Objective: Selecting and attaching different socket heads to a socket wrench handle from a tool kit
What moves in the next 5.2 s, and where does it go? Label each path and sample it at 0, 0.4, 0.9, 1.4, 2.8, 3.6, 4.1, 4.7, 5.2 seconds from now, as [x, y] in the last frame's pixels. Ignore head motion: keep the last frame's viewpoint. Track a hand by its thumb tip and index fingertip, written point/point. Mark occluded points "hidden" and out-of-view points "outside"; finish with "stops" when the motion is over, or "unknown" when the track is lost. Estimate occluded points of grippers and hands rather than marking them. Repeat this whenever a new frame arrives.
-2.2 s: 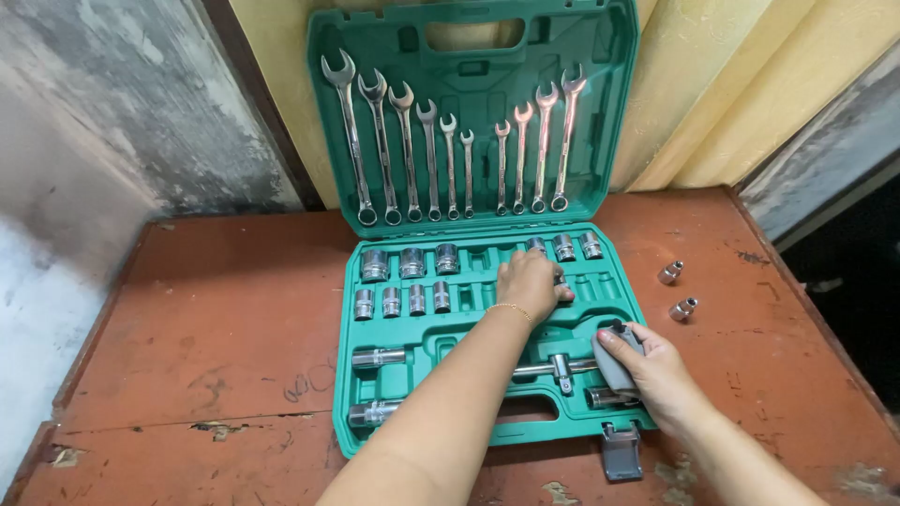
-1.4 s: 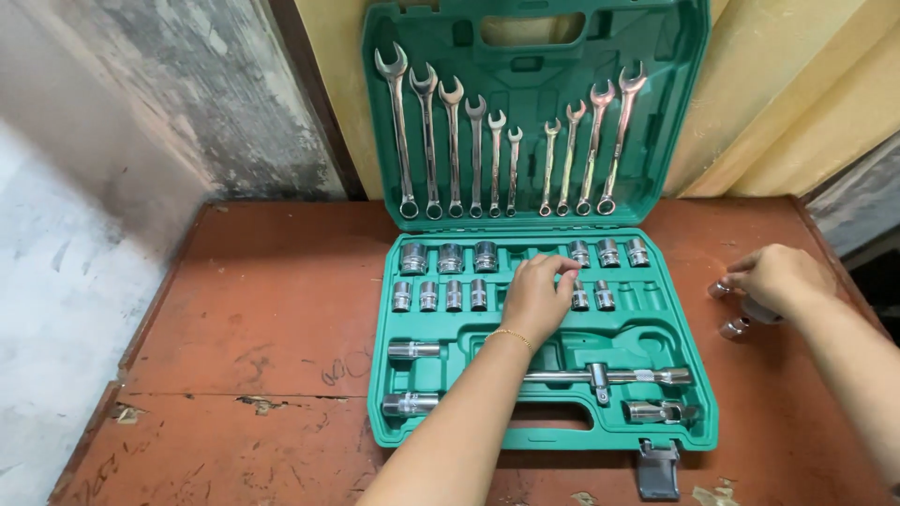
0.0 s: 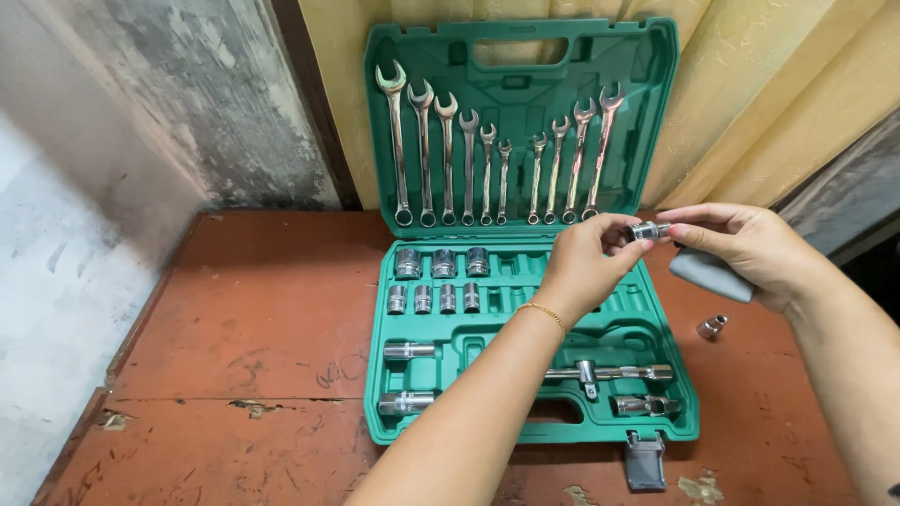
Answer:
grey socket wrench handle: [710, 274] [750, 350] [727, 324] hidden [638, 317] [616, 319] [611, 325] stops
small chrome socket: [648, 231] [613, 252] [607, 255] [618, 241] [623, 288] [593, 293] [589, 302] stops
small chrome socket: [712, 326] [712, 328] [684, 289] [688, 329] hidden [687, 322] stops
left hand: [649, 245]/[642, 228] [616, 262]/[602, 251] [611, 268]/[597, 253] [623, 256]/[611, 242] [622, 300]/[624, 277] [611, 309]/[586, 271] [600, 318]/[589, 293] [593, 288]/[574, 291] [596, 310]/[589, 293]
right hand: [676, 230]/[662, 219] [709, 322]/[714, 305] [700, 286]/[692, 281] [700, 328]/[687, 344] [619, 267]/[621, 288] [605, 267]/[611, 289] [593, 274]/[605, 293] [594, 270]/[600, 287] [599, 270]/[606, 289]

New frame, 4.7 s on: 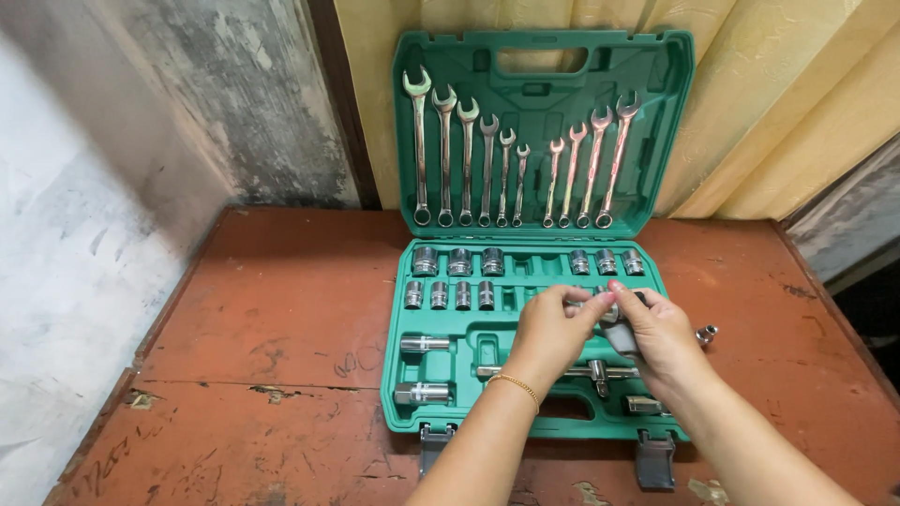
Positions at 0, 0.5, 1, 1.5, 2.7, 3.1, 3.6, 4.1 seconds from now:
left hand: [611, 298]/[592, 301] [614, 320]/[607, 303] [615, 329]/[596, 290] [606, 302]/[597, 306] [616, 319]/[608, 296] [617, 310]/[601, 293] [615, 294]/[599, 302] [618, 323]/[608, 296]

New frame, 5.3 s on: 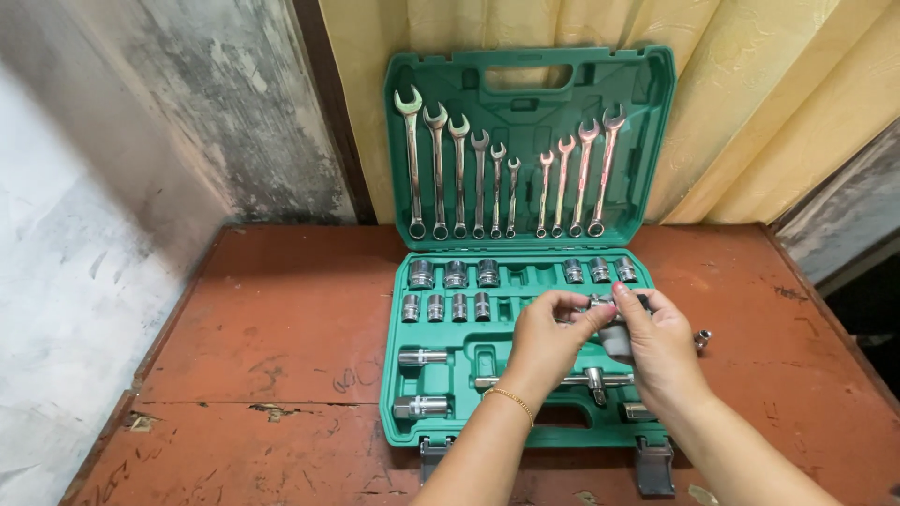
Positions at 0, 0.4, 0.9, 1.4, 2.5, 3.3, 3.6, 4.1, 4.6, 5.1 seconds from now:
small chrome socket: [602, 305] [604, 304] [596, 273] [602, 316] stops
left hand: [610, 309]/[587, 305] [614, 315]/[594, 302] [609, 284]/[590, 271] [626, 341]/[602, 307] [604, 301]/[580, 330] [601, 298]/[580, 331] [611, 326]/[586, 310] [603, 299]/[572, 319] [599, 292]/[575, 326] [600, 302]/[579, 325]
right hand: [617, 286]/[618, 300] [623, 285]/[622, 301] [612, 292]/[605, 310] [611, 278]/[600, 302] [616, 287]/[615, 299] stops

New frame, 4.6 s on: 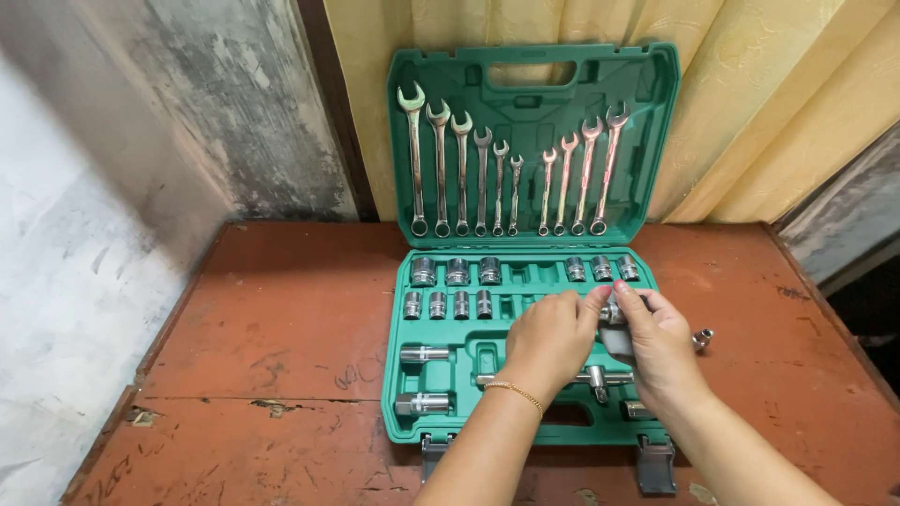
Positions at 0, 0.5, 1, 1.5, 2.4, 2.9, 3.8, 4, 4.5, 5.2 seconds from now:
left hand: [606, 292]/[580, 326] [607, 301]/[585, 325] [608, 323]/[588, 310] [606, 290]/[579, 317] [601, 298]/[579, 319] [602, 306]/[584, 314] [612, 325]/[579, 310] [593, 297]/[579, 331] [598, 301]/[579, 334] [608, 303]/[583, 327]

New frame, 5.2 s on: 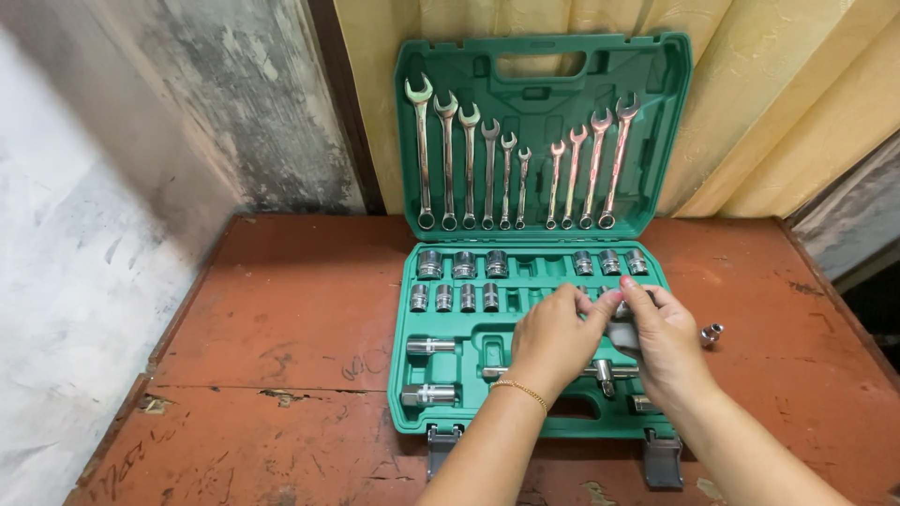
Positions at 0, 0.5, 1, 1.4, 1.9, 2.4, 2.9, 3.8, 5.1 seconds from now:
grey socket wrench handle: [624, 333] [621, 330] [619, 329] [627, 326] [632, 324] [632, 324] [633, 324] [627, 325] [642, 306]
small chrome socket: [619, 308] [616, 305] [615, 304] [613, 295] [617, 294] [626, 295] [620, 295] [621, 300] [604, 282]
left hand: [615, 293]/[589, 318] [611, 291]/[584, 320] [607, 289]/[588, 317] [619, 305]/[597, 303] [628, 308]/[603, 290] [622, 296]/[617, 290] [630, 304]/[617, 271] [613, 283]/[592, 314] [598, 282]/[577, 282]
right hand: [621, 279]/[624, 294] [620, 279]/[622, 293] [620, 278]/[621, 291] [628, 276]/[630, 291] [634, 274]/[636, 290] [635, 271]/[636, 287] [636, 270]/[635, 286] [631, 276]/[630, 289] [656, 267]/[649, 287]

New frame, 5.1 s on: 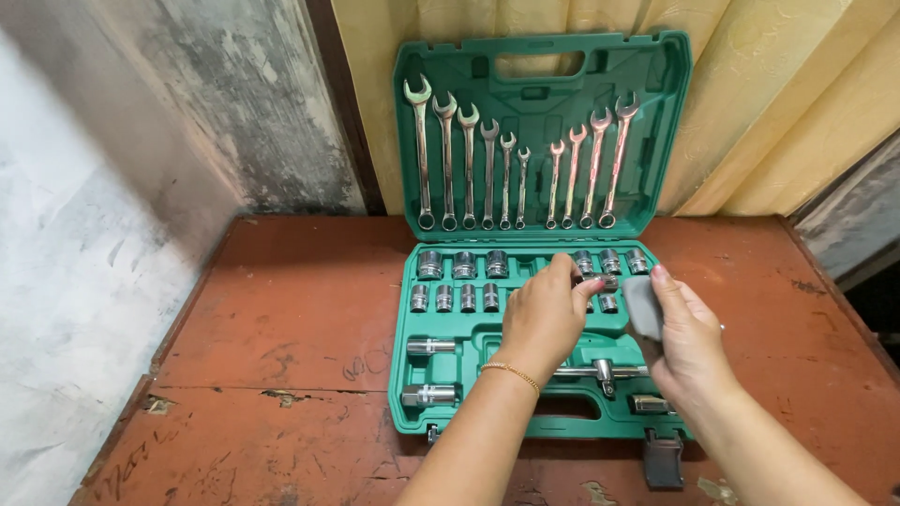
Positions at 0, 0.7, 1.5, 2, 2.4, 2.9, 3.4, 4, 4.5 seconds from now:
grey socket wrench handle: [643, 306] [655, 292] [626, 328] [632, 326] [633, 326] [634, 328] [635, 326] [630, 326] [638, 330]
small chrome socket: [603, 282] [612, 291] [623, 300] [619, 301] [621, 296] [620, 298] [632, 299] [623, 301] [632, 303]
left hand: [597, 283]/[576, 283] [628, 298]/[609, 301] [617, 271]/[591, 316] [623, 317]/[600, 297] [622, 304]/[598, 299] [618, 310]/[604, 293] [624, 285]/[598, 308] [614, 283]/[592, 320] [626, 297]/[604, 316]
right hand: [656, 267]/[650, 288] [642, 270]/[649, 277] [626, 269]/[619, 283] [636, 274]/[633, 298] [638, 269]/[636, 294] [634, 272]/[634, 292] [638, 272]/[639, 289] [631, 272]/[632, 291] [641, 272]/[638, 294]

